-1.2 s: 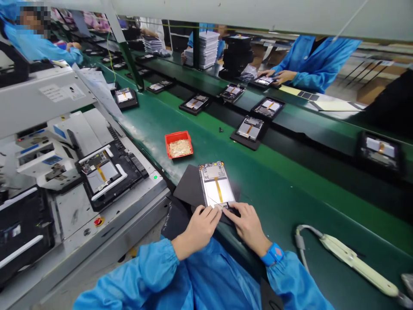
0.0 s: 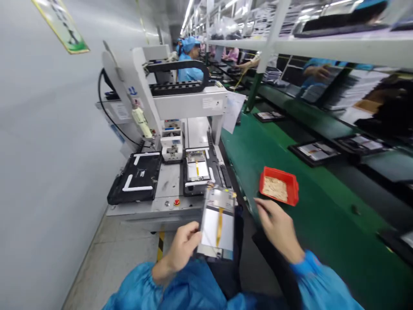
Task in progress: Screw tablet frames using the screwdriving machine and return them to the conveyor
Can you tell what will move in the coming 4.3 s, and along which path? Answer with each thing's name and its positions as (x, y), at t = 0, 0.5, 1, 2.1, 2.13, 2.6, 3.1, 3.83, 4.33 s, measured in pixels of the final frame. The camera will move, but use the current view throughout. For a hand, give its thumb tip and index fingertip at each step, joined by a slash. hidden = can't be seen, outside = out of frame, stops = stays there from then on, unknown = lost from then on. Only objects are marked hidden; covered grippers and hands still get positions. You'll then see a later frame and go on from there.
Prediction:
open tablet frame with yellow ribbon cable: (218, 223) (159, 199) (196, 160) (250, 137) stops
open tablet frame with yellow ribbon cable: (197, 165) (197, 160) (224, 155) hidden hidden outside outside outside outside
left hand: (205, 232)/(197, 242) (157, 216)/(161, 221) (193, 164)/(189, 171) (230, 216)/(237, 208) (232, 216)/(238, 210) outside/(321, 303) (372, 306)/(354, 279) outside outside
right hand: (260, 208)/(254, 202) (188, 159)/(188, 150) (229, 147)/(228, 140) unknown

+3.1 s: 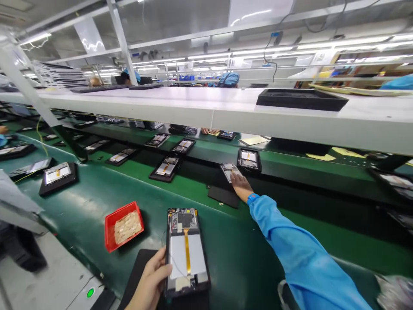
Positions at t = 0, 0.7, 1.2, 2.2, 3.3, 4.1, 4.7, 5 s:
open tablet frame with yellow ribbon cable: (186, 251) (236, 209) (248, 200) stops
open tablet frame with yellow ribbon cable: (231, 173) (233, 172) (221, 190) (159, 282) (151, 288) stops
left hand: (173, 264)/(174, 245) (228, 214)/(229, 209) (233, 191)/(227, 179) (155, 296)/(160, 287) outside outside (126, 309)/(134, 308) (112, 228)/(118, 222)
right hand: (232, 187)/(228, 178) (233, 180)/(240, 176) unknown

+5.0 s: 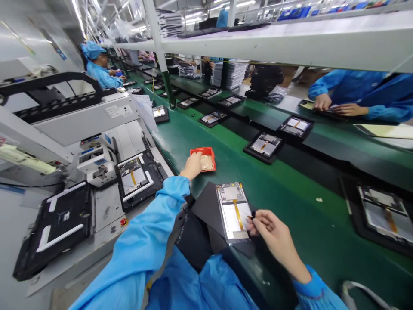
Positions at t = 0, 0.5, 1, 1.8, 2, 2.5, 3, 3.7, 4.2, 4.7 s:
open tablet frame with yellow ribbon cable: (132, 176) (132, 176) (132, 176) (132, 176) (132, 176) (132, 176) (132, 168) (160, 144) (213, 165) (255, 204)
open tablet frame with yellow ribbon cable: (234, 211) (234, 211) (234, 209) (235, 211) (234, 210) (214, 215) (110, 242) (143, 171) (141, 171) (120, 129)
left hand: (198, 161)/(201, 159) (209, 183)/(208, 187) (225, 238)/(232, 238) (229, 248)/(237, 237) (218, 230)/(218, 219) (200, 217)/(199, 223) (81, 258)/(94, 251) (121, 172)/(123, 179) (130, 192)/(135, 187) (175, 201)/(180, 191)
right hand: (253, 218)/(252, 217) (254, 246)/(247, 243) (253, 245)/(245, 242) (266, 242)/(254, 229) (259, 235)/(254, 222) (251, 200)/(248, 196) (116, 177)/(113, 166) (157, 140)/(157, 135) (215, 154)/(216, 146) (260, 201)/(255, 185)

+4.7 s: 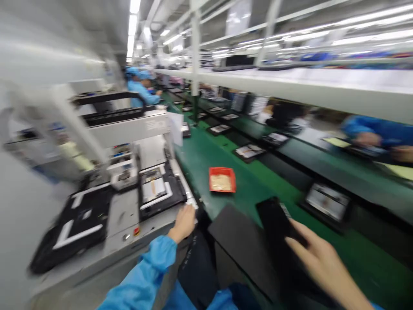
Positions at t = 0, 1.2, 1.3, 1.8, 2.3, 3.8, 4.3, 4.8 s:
open tablet frame with yellow ribbon cable: (284, 241) (337, 243) (391, 241) (409, 243) stops
open tablet frame with yellow ribbon cable: hidden (353, 206) (369, 207) outside (269, 252) (259, 246) stops
left hand: (191, 218)/(196, 210) (279, 232)/(269, 219) (304, 230)/(296, 218) (333, 227)/(337, 211) (235, 222)/(237, 219) (250, 256)/(252, 263) (247, 261)/(249, 269) (242, 257)/(242, 260)
right hand: (290, 238)/(284, 219) (375, 206)/(377, 204) outside/(411, 202) outside (292, 299)/(278, 273) (256, 263)/(256, 266) (255, 266)/(256, 271) (248, 257)/(250, 264)

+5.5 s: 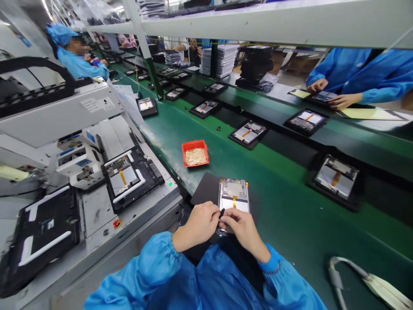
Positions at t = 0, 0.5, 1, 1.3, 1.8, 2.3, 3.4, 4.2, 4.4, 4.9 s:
left hand: (217, 212)/(220, 220) (217, 210)/(222, 216) (215, 209)/(221, 215) (215, 209)/(219, 214) (215, 209)/(220, 212) (216, 210)/(220, 214) (203, 207)/(210, 208) (220, 245)/(232, 239) (211, 230)/(214, 226) (211, 222)/(209, 227)
right hand: (220, 216)/(222, 222) (221, 214)/(222, 219) (219, 213)/(221, 217) (219, 212)/(220, 216) (220, 213)/(221, 216) (221, 212)/(222, 216) (242, 243)/(235, 240) (253, 244)/(240, 232) (257, 239)/(250, 225) (255, 221)/(252, 211)

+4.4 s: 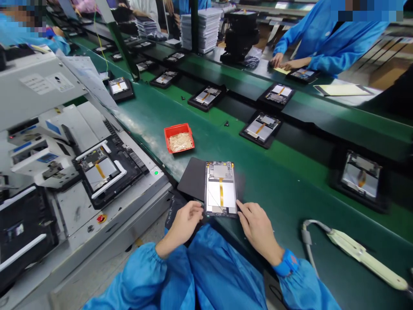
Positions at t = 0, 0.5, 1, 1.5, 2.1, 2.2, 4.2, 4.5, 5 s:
open tablet frame with yellow ribbon cable: (99, 167) (99, 167) (96, 162) (88, 129) (141, 122) (145, 122) (246, 175) (298, 155) (311, 146)
open tablet frame with yellow ribbon cable: (221, 189) (209, 193) (8, 249) (30, 201) (76, 164) (78, 165) hidden hidden (87, 98)
open tablet frame with yellow ribbon cable: hidden hidden hidden hidden hidden hidden (315, 139) (387, 117) (361, 147)
left hand: (200, 212)/(203, 208) (198, 206)/(197, 210) (46, 269)/(60, 262) (62, 215)/(73, 217) (92, 176)/(92, 183) (93, 180)/(96, 182) (238, 177)/(231, 169) (290, 156)/(289, 153) (218, 204)/(226, 185)
right hand: (243, 215)/(237, 203) (241, 199)/(239, 190) (81, 172)/(78, 162) (92, 132)/(95, 132) (137, 110)/(142, 98) (143, 110)/(148, 97) (312, 144)/(309, 138) (404, 130)/(396, 123) (394, 179)/(399, 157)

